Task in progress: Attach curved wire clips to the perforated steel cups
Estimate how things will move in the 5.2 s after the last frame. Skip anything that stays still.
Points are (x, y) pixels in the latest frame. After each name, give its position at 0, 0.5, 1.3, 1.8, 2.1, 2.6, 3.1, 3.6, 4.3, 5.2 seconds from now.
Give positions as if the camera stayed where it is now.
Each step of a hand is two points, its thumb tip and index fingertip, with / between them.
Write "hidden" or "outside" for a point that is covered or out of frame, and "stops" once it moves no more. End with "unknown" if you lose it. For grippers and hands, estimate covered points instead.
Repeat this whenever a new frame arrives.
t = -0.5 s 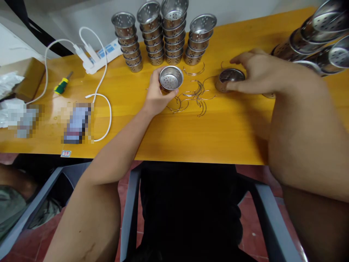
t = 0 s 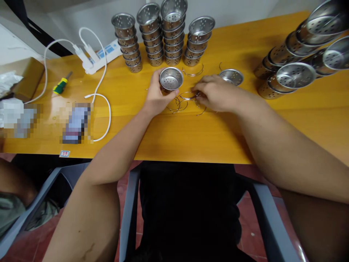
perforated steel cup: (171, 80) (171, 80) (169, 78) (170, 79) (173, 77) (177, 85) (178, 87) (180, 89) stops
curved wire clip: hidden (186, 96) (184, 91) (192, 83) (191, 74) (190, 86) (194, 74) (189, 81) (189, 81) (183, 89)
left hand: (174, 92)/(166, 71) (177, 89)/(167, 70) (174, 88)/(165, 66) (174, 87)/(166, 64) (178, 89)/(171, 63) (185, 100)/(180, 76) (186, 99)/(179, 78) (184, 105)/(182, 78) (190, 102)/(183, 79) (188, 103)/(187, 87)
right hand: (194, 97)/(189, 96) (190, 96)/(189, 99) (183, 94)/(182, 94) (184, 90)/(187, 87) (185, 78)/(186, 79) (188, 82)/(188, 87) (184, 80)/(190, 78) (181, 84)/(192, 87) (183, 83)/(190, 87) (182, 95)/(191, 91)

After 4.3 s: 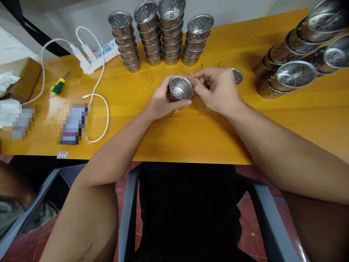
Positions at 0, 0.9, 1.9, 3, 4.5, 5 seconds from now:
perforated steel cup: (180, 89) (177, 91) (180, 91) (174, 83) (251, 33) (245, 42)
curved wire clip: (188, 81) (181, 88) (181, 89) (180, 77) hidden hidden
left hand: (189, 102)/(182, 79) (187, 103)/(186, 86) (189, 105)/(187, 85) (180, 96)/(175, 67) (180, 98)/(175, 68) (180, 95)/(177, 71)
right hand: (181, 83)/(189, 87) (180, 95)/(189, 91) (181, 96)/(192, 92) (180, 92)/(177, 83) (236, 44)/(243, 35) unknown

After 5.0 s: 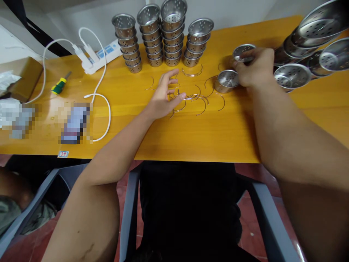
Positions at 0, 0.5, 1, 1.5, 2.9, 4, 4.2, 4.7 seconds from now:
perforated steel cup: (246, 44) (242, 51) (238, 59) stops
perforated steel cup: (226, 81) (226, 81) (225, 83) (183, 89) (166, 79) (170, 78) (172, 78) (189, 96)
curved wire clip: hidden hidden hidden hidden hidden (187, 90) (200, 79) (200, 79)
left hand: (181, 96)/(178, 72) (180, 95)/(177, 72) (181, 95)/(178, 72) (188, 103)/(183, 76) (173, 73)/(173, 75) (183, 84)/(170, 70) (182, 87)/(169, 70) (192, 117)/(189, 88)

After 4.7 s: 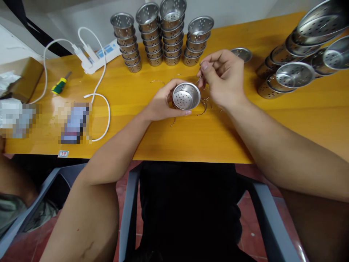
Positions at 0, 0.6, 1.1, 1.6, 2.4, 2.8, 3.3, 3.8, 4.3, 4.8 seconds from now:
perforated steel cup: (185, 97) (182, 92) (173, 80) (179, 84) (183, 88) (177, 87) (179, 87) stops
curved wire clip: (199, 79) (207, 62) (199, 70) (190, 78) (187, 85) (181, 83) (181, 88) stops
left hand: (191, 117)/(188, 88) (185, 109)/(182, 78) (185, 99)/(173, 66) (183, 100)/(179, 70) (187, 115)/(185, 75) (186, 94)/(184, 81) (187, 103)/(185, 79) stops
right hand: (197, 54)/(191, 58) (205, 54)/(198, 61) (196, 65)/(197, 69) (182, 79)/(189, 79) (178, 80)/(189, 81) (182, 86)/(187, 88) (180, 90)/(191, 87) (181, 94)/(191, 91) stops

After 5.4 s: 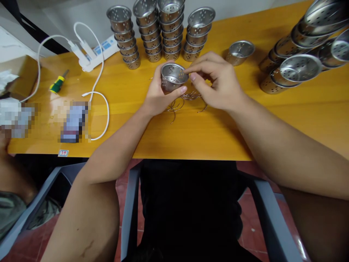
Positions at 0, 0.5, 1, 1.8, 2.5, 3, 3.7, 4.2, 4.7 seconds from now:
perforated steel cup: (173, 77) (176, 79) (176, 78) (249, 35) (242, 44) (247, 43) stops
perforated steel cup: (200, 21) (200, 21) (200, 21) (200, 21) (200, 21) (200, 21) (203, 20) (178, 54) (177, 68)
perforated steel cup: (196, 38) (196, 38) (196, 38) (196, 38) (196, 38) (196, 38) (197, 37) (175, 68) (173, 81)
left hand: (182, 88)/(172, 58) (180, 93)/(173, 63) (178, 99)/(174, 63) (182, 91)/(176, 66) (182, 93)/(177, 68) (183, 90)/(178, 67) (181, 93)/(176, 70) (178, 89)/(167, 59) (183, 89)/(176, 64)
right hand: (184, 78)/(182, 79) (179, 93)/(174, 89) (173, 97)/(177, 88) (242, 49)/(235, 43) (237, 56)/(235, 50) (202, 51)/(218, 15) (194, 45)/(203, 30) (172, 76)/(186, 67) (166, 88)/(168, 81)

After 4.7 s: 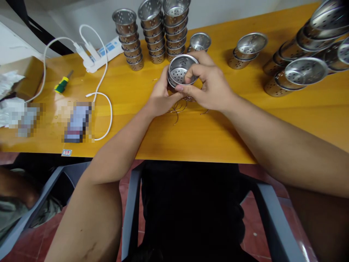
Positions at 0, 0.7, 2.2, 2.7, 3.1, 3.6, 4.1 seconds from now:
perforated steel cup: (183, 70) (208, 59) (205, 70) stops
perforated steel cup: (177, 82) (173, 76) (169, 73) (167, 71) (166, 73) (167, 73) (171, 75)
curved wire clip: hidden hidden (184, 96) (186, 91) (186, 88) (188, 80) (193, 70)
left hand: (187, 90)/(180, 65) (182, 85)/(173, 54) (177, 84)/(167, 55) (175, 83)/(163, 59) (176, 83)/(163, 63) (173, 85)/(165, 62) (178, 89)/(168, 63)
right hand: (170, 89)/(172, 83) (199, 66)/(203, 64) (185, 98)/(184, 99) (183, 92)/(187, 93) (184, 91)/(188, 91) (179, 89)/(190, 87) (183, 76)/(194, 77)

